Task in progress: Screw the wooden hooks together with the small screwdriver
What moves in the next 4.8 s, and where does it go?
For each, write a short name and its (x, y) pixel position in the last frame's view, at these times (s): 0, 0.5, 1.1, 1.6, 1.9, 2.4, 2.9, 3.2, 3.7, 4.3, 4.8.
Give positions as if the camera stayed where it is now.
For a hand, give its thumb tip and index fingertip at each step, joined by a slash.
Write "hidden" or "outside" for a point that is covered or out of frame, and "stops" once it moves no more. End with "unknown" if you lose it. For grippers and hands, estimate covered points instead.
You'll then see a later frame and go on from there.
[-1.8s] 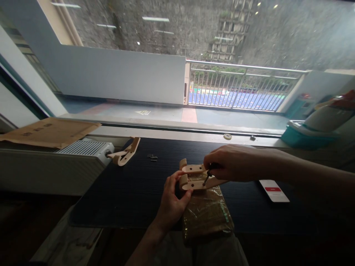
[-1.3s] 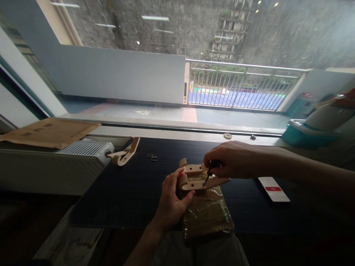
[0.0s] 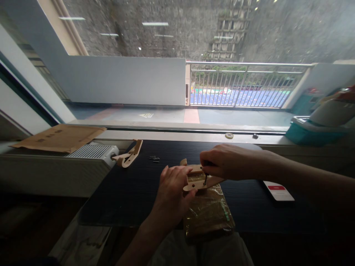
left hand: (191, 188)/(194, 171) (204, 187)/(204, 185) (208, 183)/(207, 187) (207, 182)/(204, 188) (206, 182)/(205, 188) (207, 181)/(205, 187) (208, 181)/(206, 188) (206, 186)/(204, 187) stops
right hand: (207, 168)/(213, 171) (210, 169)/(215, 173) (214, 171)/(214, 174) (208, 165)/(208, 168) (208, 165)/(211, 165) (206, 164)/(213, 167) (215, 168)/(217, 171) (218, 171)/(216, 174) (209, 169)/(214, 169) (212, 171)/(210, 172) (207, 169)/(211, 170)

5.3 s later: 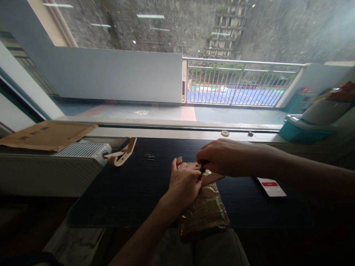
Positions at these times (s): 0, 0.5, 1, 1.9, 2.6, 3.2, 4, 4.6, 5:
small black screwdriver: (202, 168) (203, 168) (202, 169) (202, 173) (203, 168) (204, 165) (208, 165) (209, 164) (207, 167)
right hand: (211, 166)/(211, 171) (213, 166)/(210, 171) (209, 171)/(207, 172) (202, 166)/(201, 164) (205, 168)/(204, 165) (204, 169)/(205, 169) (208, 165)/(208, 167) (208, 165)/(210, 168) (209, 170)/(210, 173)

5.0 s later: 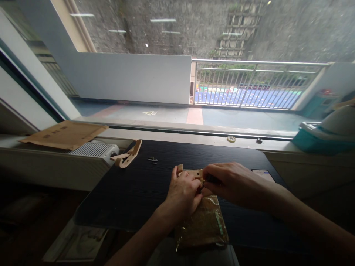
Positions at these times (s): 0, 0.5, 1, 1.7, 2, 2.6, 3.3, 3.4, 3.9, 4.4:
left hand: (202, 194)/(201, 192) (202, 194)/(202, 191) (201, 193)/(202, 193) (201, 193)/(204, 190) (201, 193)/(203, 192) (202, 192)/(204, 191) (202, 193)/(203, 192) (202, 193)/(202, 192) (183, 198)/(177, 178) (184, 197)/(185, 185)
right hand: (209, 183)/(210, 186) (208, 181)/(209, 184) (205, 178)/(205, 176) (207, 178)/(208, 179) (204, 175)/(210, 178) (204, 177)/(210, 176) (208, 178)/(206, 177) (210, 177)/(206, 179) (208, 174)/(208, 174) (202, 176)/(204, 178)

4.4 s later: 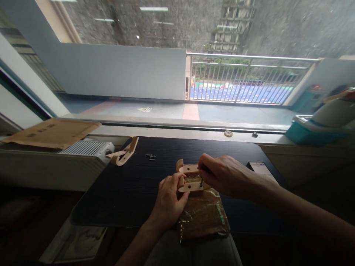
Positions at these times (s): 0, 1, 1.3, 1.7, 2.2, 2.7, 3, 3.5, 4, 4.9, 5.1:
small black screwdriver: (203, 176) (205, 173) (204, 174) (205, 173) stops
left hand: (185, 191)/(186, 179) (188, 191)/(185, 174) (188, 191)/(185, 175) (196, 192)/(201, 186) (201, 186)/(205, 187) (202, 187)/(202, 188) stops
right hand: (203, 170)/(205, 172) (204, 172)/(209, 173) (211, 174)/(211, 177) (207, 174)/(208, 175) (209, 177)/(207, 179) (209, 176)/(206, 177) (204, 171)/(209, 170) (210, 172)/(209, 173) (209, 173)/(209, 174) (206, 173)/(206, 173) (205, 171)/(208, 172)

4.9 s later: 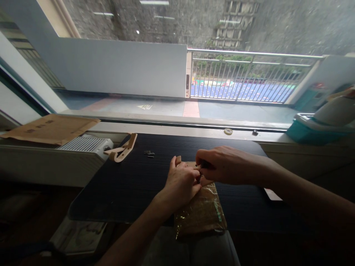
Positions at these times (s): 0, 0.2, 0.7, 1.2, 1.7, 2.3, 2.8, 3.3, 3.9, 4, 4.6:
small black screwdriver: (202, 167) (202, 167) (204, 167) (204, 167) (204, 167) (205, 167) (205, 165) (205, 166) (212, 168) (218, 170) (234, 147)
right hand: (203, 170)/(203, 170) (202, 168)/(206, 169) (208, 167)/(206, 169) (209, 170)/(205, 170) (210, 168)/(205, 168) (205, 169)/(205, 169) (206, 168)/(204, 167) (203, 173)/(203, 171) (210, 172)/(210, 171) (217, 171)/(217, 168) (240, 153)/(233, 155)

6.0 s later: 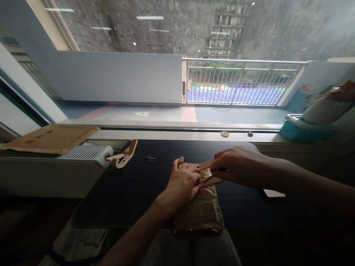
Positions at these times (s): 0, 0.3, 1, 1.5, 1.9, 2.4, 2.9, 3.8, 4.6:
small black screwdriver: (214, 174) (208, 172) (200, 172) (201, 171) (202, 172) (203, 169) stops
right hand: (217, 172)/(222, 178) (211, 175)/(212, 180) (208, 176)/(208, 182) (208, 173)/(206, 178) (208, 173)/(207, 176) (206, 170)/(209, 172) (206, 168)/(209, 172) (208, 168)/(208, 171) (209, 168)/(208, 172)

